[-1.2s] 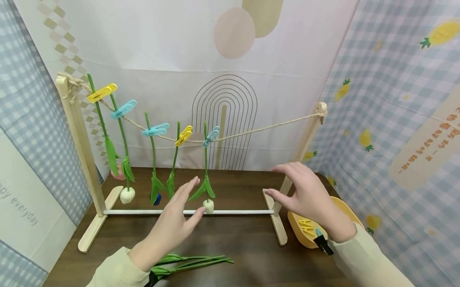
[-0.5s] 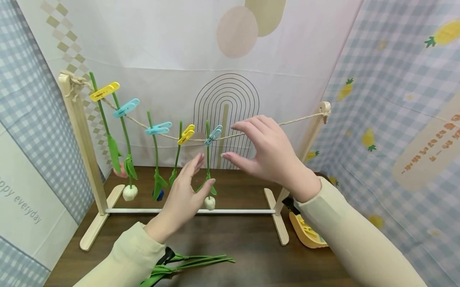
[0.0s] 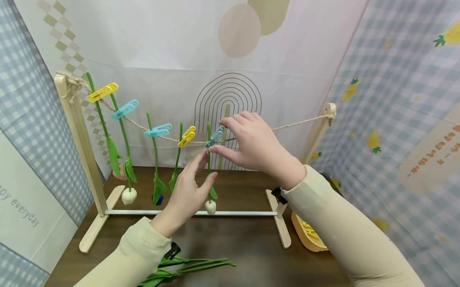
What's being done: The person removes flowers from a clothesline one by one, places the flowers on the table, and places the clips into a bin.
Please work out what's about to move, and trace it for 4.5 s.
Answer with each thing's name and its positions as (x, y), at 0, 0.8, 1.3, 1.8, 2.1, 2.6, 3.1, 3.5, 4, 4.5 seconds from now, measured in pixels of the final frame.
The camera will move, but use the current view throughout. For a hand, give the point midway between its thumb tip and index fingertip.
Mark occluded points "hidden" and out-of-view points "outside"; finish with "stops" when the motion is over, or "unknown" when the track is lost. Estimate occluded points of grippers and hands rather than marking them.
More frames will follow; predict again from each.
white tulip: (210, 171) (211, 186) (210, 188) (209, 191) (207, 193) (204, 195) (200, 198) (196, 201) (199, 201) (183, 219)
light blue clothespin: (215, 137) (215, 145) (215, 149) (218, 141) (223, 140) (228, 149) (230, 158) (238, 166) (248, 175) (257, 184)
left hand: (213, 162) (217, 165) (217, 167) (215, 170) (213, 172) (211, 174) (207, 175) (208, 181) (219, 194) (214, 211)
right hand: (218, 136) (220, 140) (220, 145) (224, 140) (229, 140) (232, 151) (234, 160) (241, 167) (251, 176) (260, 184)

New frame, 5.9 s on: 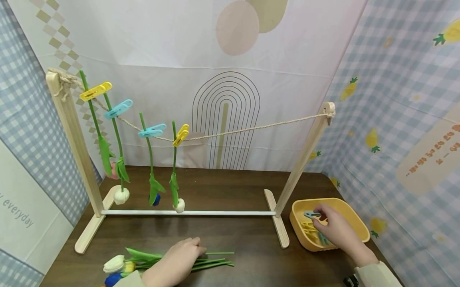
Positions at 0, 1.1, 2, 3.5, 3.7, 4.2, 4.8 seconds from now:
light blue clothespin: (312, 215) (315, 217) (313, 229) hidden hidden hidden hidden
left hand: (202, 256) (200, 262) (202, 262) (181, 185) (179, 176) (179, 160) (181, 159)
right hand: (313, 216) (315, 218) (314, 217) (239, 179) (227, 167) (200, 126) (179, 131)

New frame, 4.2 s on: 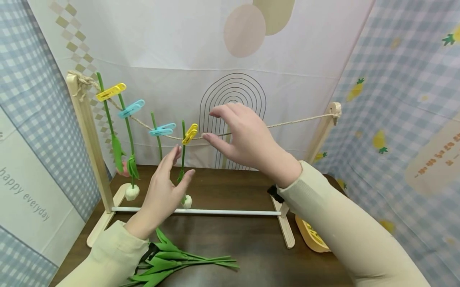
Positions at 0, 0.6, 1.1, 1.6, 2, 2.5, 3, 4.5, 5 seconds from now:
pale pink tulip: (182, 169) (182, 169) (180, 175) (180, 177) (183, 179) (185, 183) (182, 187) (187, 205) (175, 228)
yellow clothespin: (190, 133) (191, 134) (189, 139) (188, 143) (189, 146) (194, 136) (206, 141) (241, 178) (259, 190)
left hand: (188, 158) (190, 157) (187, 156) (186, 159) (189, 162) (191, 165) (188, 168) (205, 201) (205, 224)
right hand: (209, 125) (188, 130) (193, 132) (194, 135) (194, 139) (200, 132) (214, 137) (243, 180) (261, 192)

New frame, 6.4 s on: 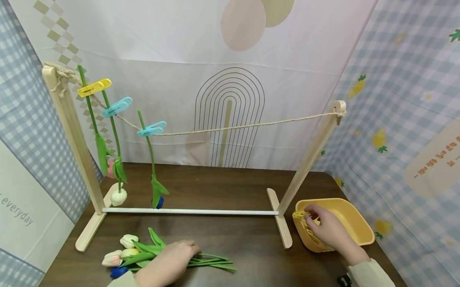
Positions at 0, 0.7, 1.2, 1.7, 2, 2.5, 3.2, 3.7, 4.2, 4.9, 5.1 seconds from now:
yellow clothespin: (300, 215) (312, 215) (312, 227) stops
turquoise clothespin: (152, 129) (152, 129) (152, 129) (152, 129) (152, 129) (152, 129) (152, 129) (152, 129) (150, 133) (148, 138) (146, 140)
left hand: (198, 256) (197, 254) (199, 256) (200, 254) (198, 246) (192, 218) (160, 169) (157, 153) (154, 153) (154, 158) (156, 160)
right hand: (305, 213) (317, 214) (321, 216) (308, 214) (292, 216) (258, 203) (201, 166) (167, 129) (157, 134) (158, 138) (158, 140)

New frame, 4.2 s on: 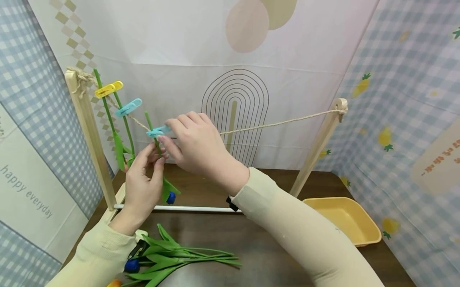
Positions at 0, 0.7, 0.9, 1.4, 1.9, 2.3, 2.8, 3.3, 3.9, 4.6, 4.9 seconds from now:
blue tulip: (161, 163) (159, 164) (159, 165) (162, 171) (164, 180) (163, 186) (170, 203) (169, 216) (168, 234) (169, 240) (172, 236)
turquoise clothespin: (160, 132) (158, 136) (156, 138) (162, 128) (182, 145) (211, 171) (257, 197) (287, 207) (311, 213) (324, 215) (329, 213)
left hand: (163, 150) (164, 155) (165, 156) (169, 165) (170, 171) (171, 176) (187, 191) (197, 211) (202, 231) (205, 249) (206, 251)
right hand: (167, 132) (167, 136) (168, 137) (175, 130) (195, 150) (220, 173) (263, 199) (294, 210) (317, 218) (329, 219) (333, 217)

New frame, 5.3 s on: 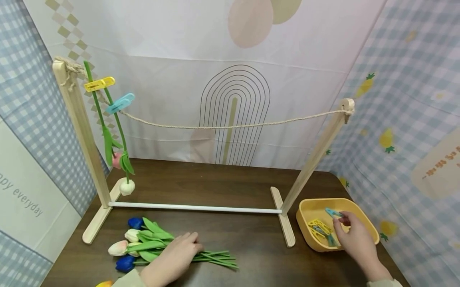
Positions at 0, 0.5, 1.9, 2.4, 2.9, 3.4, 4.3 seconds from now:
turquoise clothespin: (333, 213) (336, 216) (334, 228) stops
left hand: (199, 252) (195, 249) (202, 247) (201, 239) (184, 218) (147, 178) unknown
right hand: (336, 217) (339, 219) (337, 217) (317, 215) (276, 214) (221, 172) unknown

